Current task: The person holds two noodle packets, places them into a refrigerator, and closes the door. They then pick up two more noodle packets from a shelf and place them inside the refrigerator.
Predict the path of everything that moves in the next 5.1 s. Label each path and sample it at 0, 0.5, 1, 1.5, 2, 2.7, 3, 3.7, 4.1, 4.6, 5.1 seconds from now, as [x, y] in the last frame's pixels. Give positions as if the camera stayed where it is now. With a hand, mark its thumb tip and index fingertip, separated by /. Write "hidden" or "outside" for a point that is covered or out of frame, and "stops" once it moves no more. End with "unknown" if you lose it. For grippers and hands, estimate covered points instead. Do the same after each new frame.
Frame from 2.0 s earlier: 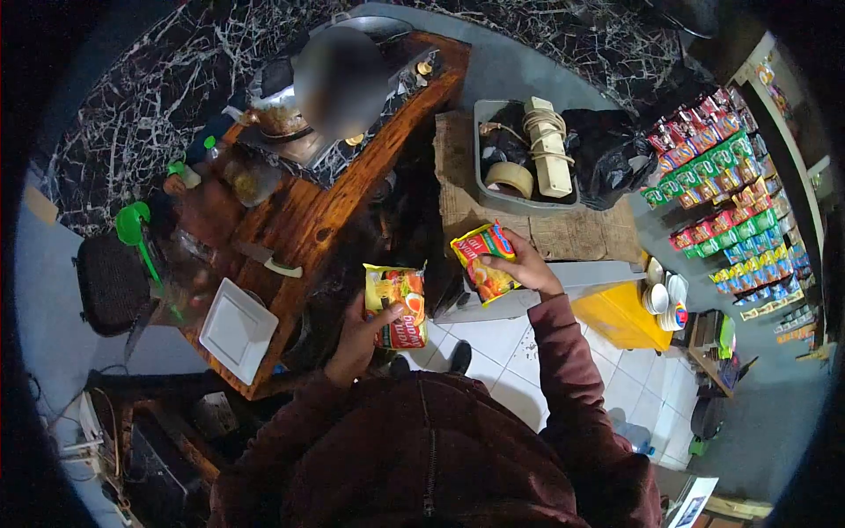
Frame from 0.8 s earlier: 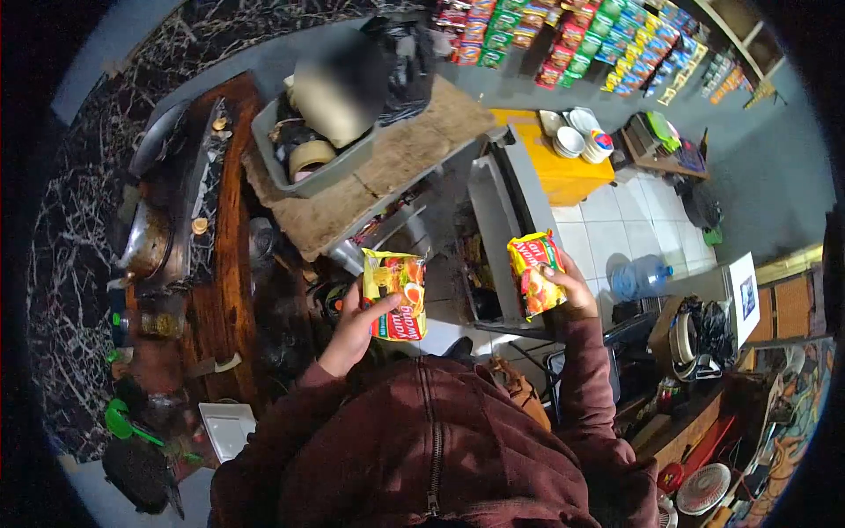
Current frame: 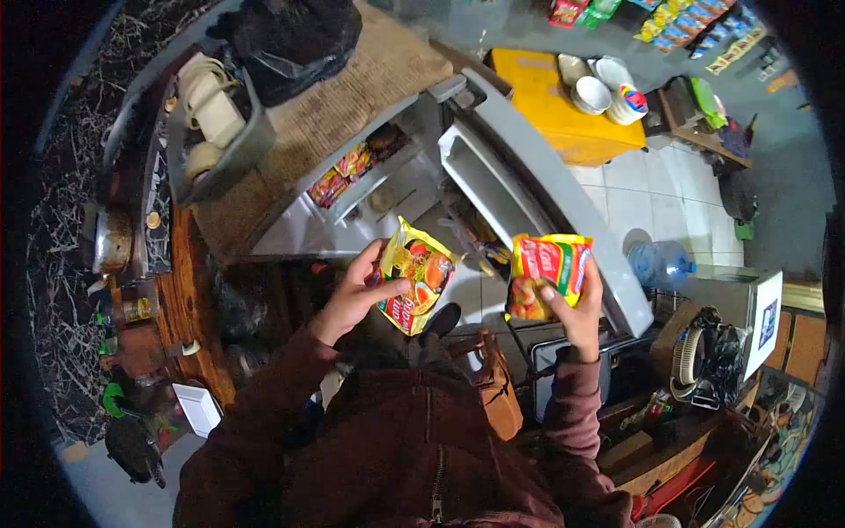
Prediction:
yellow Ayam Bawang noodle packet: [415, 276] [390, 204] [338, 161] [342, 155] hidden hidden hidden hidden hidden hidden hidden
red and yellow Kari Ayam noodle packet: [547, 277] [437, 270] [433, 246] [416, 218] [414, 223] [422, 218] [392, 181] hidden hidden hidden hidden
left hand: [409, 285]/[408, 249] [390, 214]/[380, 184] [335, 178]/[324, 154] [334, 172]/[325, 159] [394, 211]/[392, 187] [410, 230]/[419, 205] [387, 194]/[383, 178] [337, 176]/[329, 165] [331, 180]/[325, 166] [409, 243]/[411, 219] [419, 266]/[417, 224]
right hand: [543, 285]/[564, 249] [437, 272]/[443, 251] [431, 247]/[439, 235] [416, 222]/[422, 210] [413, 228]/[418, 214] [443, 205]/[440, 204] [441, 209]/[437, 208] [445, 210]/[436, 212] [446, 213]/[438, 214] [450, 219]/[440, 213] [521, 264]/[509, 229]

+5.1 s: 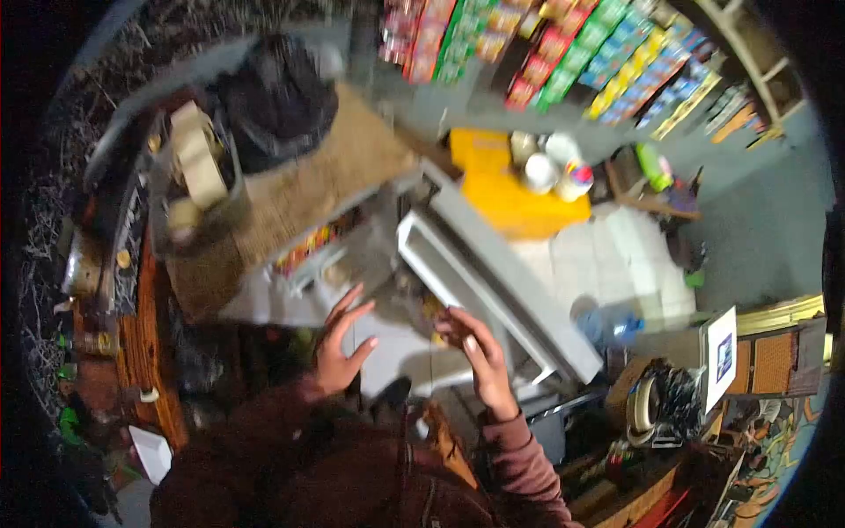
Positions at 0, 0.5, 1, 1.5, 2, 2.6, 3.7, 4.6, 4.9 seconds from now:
gray refrigerator door: [491, 284] [454, 277] [437, 289] [417, 298] [386, 290] [357, 266] [350, 256] stops
left hand: [372, 341]/[372, 304] [352, 359]/[352, 323] [331, 382]/[334, 351] [287, 390]/[293, 373] [262, 389]/[267, 372] [290, 384]/[300, 370] [484, 269]/[488, 262] [566, 183]/[568, 183] [636, 181]/[636, 179]
right hand: [462, 339]/[452, 309] [508, 368]/[502, 329] [460, 365]/[453, 335] [371, 375]/[367, 347] [297, 376]/[300, 349] [372, 374]/[372, 352] [590, 317]/[578, 305] [653, 245]/[646, 234] [693, 254]/[686, 244]

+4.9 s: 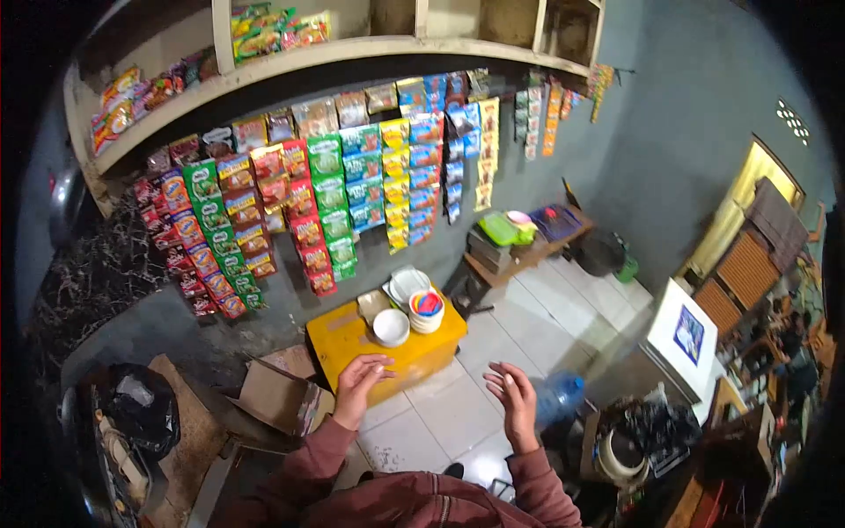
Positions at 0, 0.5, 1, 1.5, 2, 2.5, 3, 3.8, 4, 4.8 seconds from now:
green Soto Mie noodle packet: [268, 26] [268, 26] [268, 26] [268, 26] [277, 19] [268, 25] outside [321, 23] stops
left hand: [379, 367]/[384, 359] [417, 311]/[419, 300] [347, 165]/[352, 154] [302, 37]/[292, 23] [267, 9]/[255, 1] [262, 21]/[232, 18] outside [248, 52]/[262, 23] [249, 50]/[261, 20] [266, 56]/[258, 25]
right hand: [508, 376]/[501, 364] [533, 309]/[522, 297] [488, 191]/[482, 161] [396, 92]/[386, 69] [362, 46]/[359, 27] [322, 27]/[321, 12] [321, 17]/[332, 1] [334, 12]/outside [334, 15]/[339, 0] [331, 23]/[334, 4]

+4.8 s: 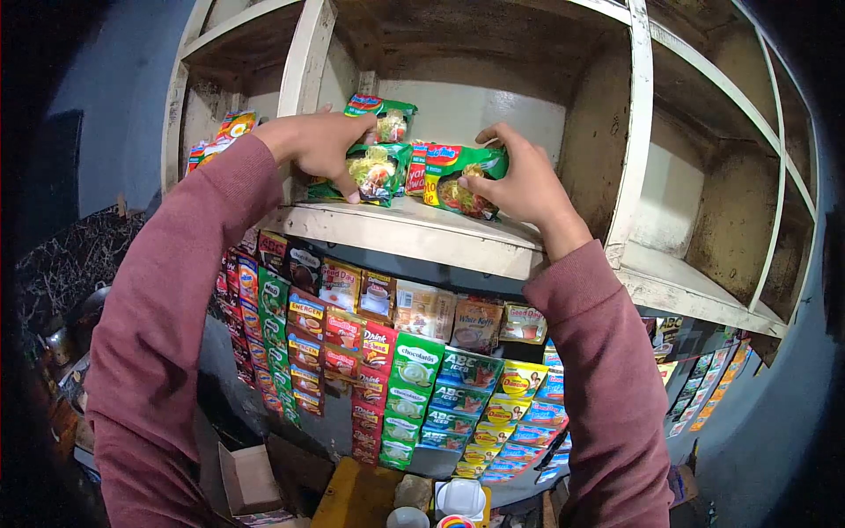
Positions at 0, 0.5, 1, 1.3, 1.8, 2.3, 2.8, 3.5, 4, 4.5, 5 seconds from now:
green Soto Mie noodle packet: [462, 178] [462, 179] [469, 176] [492, 130] [548, 410] [501, 509] outside outside outside outside hidden
green Soto Mie noodle packet: [362, 176] [370, 171] [397, 180] [384, 189] [445, 390] [405, 503] outside hidden hidden hidden hidden
left hand: [348, 203]/[366, 140] [358, 203]/[383, 140] [363, 193]/[384, 150] [341, 208]/[347, 156] [424, 426]/[430, 361] [396, 508]/[384, 484] outside unknown
right hand: [471, 179]/[486, 143] [468, 186]/[489, 139] [475, 181]/[494, 133] [505, 146]/[555, 98] [560, 424]/[588, 390] [520, 507]/[508, 506] [402, 522]/[389, 524] outside outside outside unknown

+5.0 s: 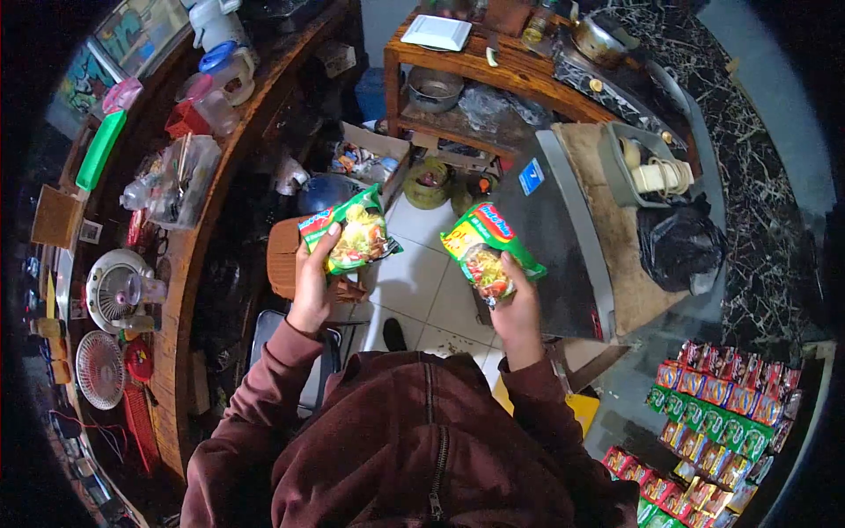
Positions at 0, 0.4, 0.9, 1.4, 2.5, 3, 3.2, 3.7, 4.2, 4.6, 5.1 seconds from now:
gray refrigerator door: [544, 251] [544, 251] [544, 251] [544, 251] [544, 251] [544, 251] [544, 251] [562, 251] [558, 245] [540, 266] [529, 297]
green Soto Mie noodle packet: [491, 253] [508, 219] [544, 170] [546, 149] [603, 190] [596, 185] [580, 172] [545, 187] [544, 187] [546, 175] [511, 218]
green Soto Mie noodle packet: [350, 231] [357, 199] [429, 137] [462, 100] [552, 123] [546, 130] [536, 124] [532, 139] [515, 132] [530, 122] [519, 155]
left hand: [332, 228]/[340, 222] [341, 198]/[347, 196] [413, 133]/[412, 137] [448, 97]/[448, 100] [552, 122]/[551, 122] [543, 133]/[557, 138] [533, 127]/[550, 143] [533, 143]/[552, 149] [517, 137]/[535, 149] [532, 129]/[539, 143] [521, 159]/[526, 170]
right hand: [500, 265]/[495, 255] [526, 223]/[519, 217] [559, 172]/[552, 170] [561, 156]/[558, 153] [614, 196]/[612, 195] [608, 193]/[607, 198] [589, 179]/[589, 185] [552, 193]/[551, 199] [550, 194]/[550, 197] [552, 184]/[551, 188] [518, 226]/[516, 236]

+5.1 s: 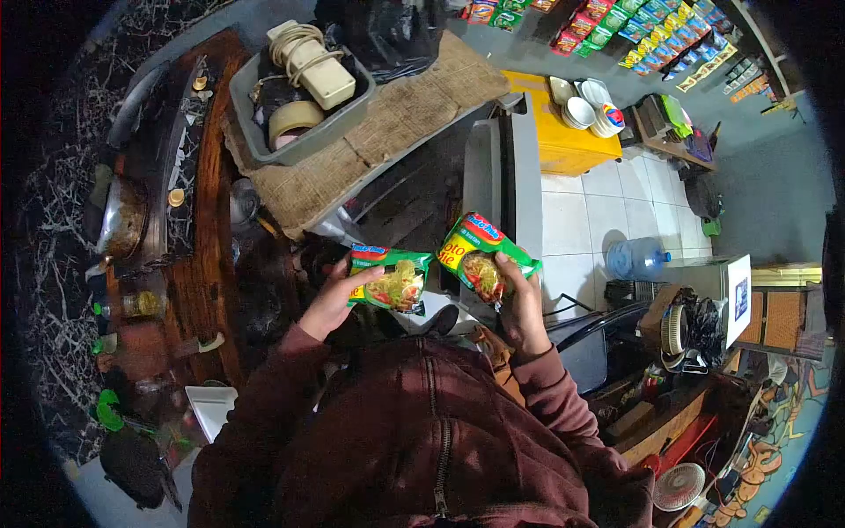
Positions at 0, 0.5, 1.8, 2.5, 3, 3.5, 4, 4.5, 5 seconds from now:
gray refrigerator door: [508, 198] [534, 200] [543, 205] stops
green Soto Mie noodle packet: [485, 260] [555, 258] [478, 245] [467, 227] [454, 216] [457, 206] [428, 171] [374, 142] [396, 148]
green Soto Mie noodle packet: [389, 279] [471, 260] [444, 199] [391, 148] [389, 144] [420, 159] stops
left hand: [377, 270]/[380, 256] [431, 262]/[432, 246] [425, 198]/[420, 194] [384, 139]/[377, 139] [386, 149]/[374, 141] [451, 223]/[447, 193] [426, 183]/[425, 161] [374, 146]/[367, 130] [401, 166]/[392, 149]
right hand: [502, 252]/[497, 246] [568, 257]/[564, 248] [488, 243]/[489, 241] [469, 225]/[474, 220] [455, 212]/[458, 207] [458, 201]/[456, 202] [457, 204]/[461, 192] [464, 219]/[463, 208] [476, 224]/[475, 213]

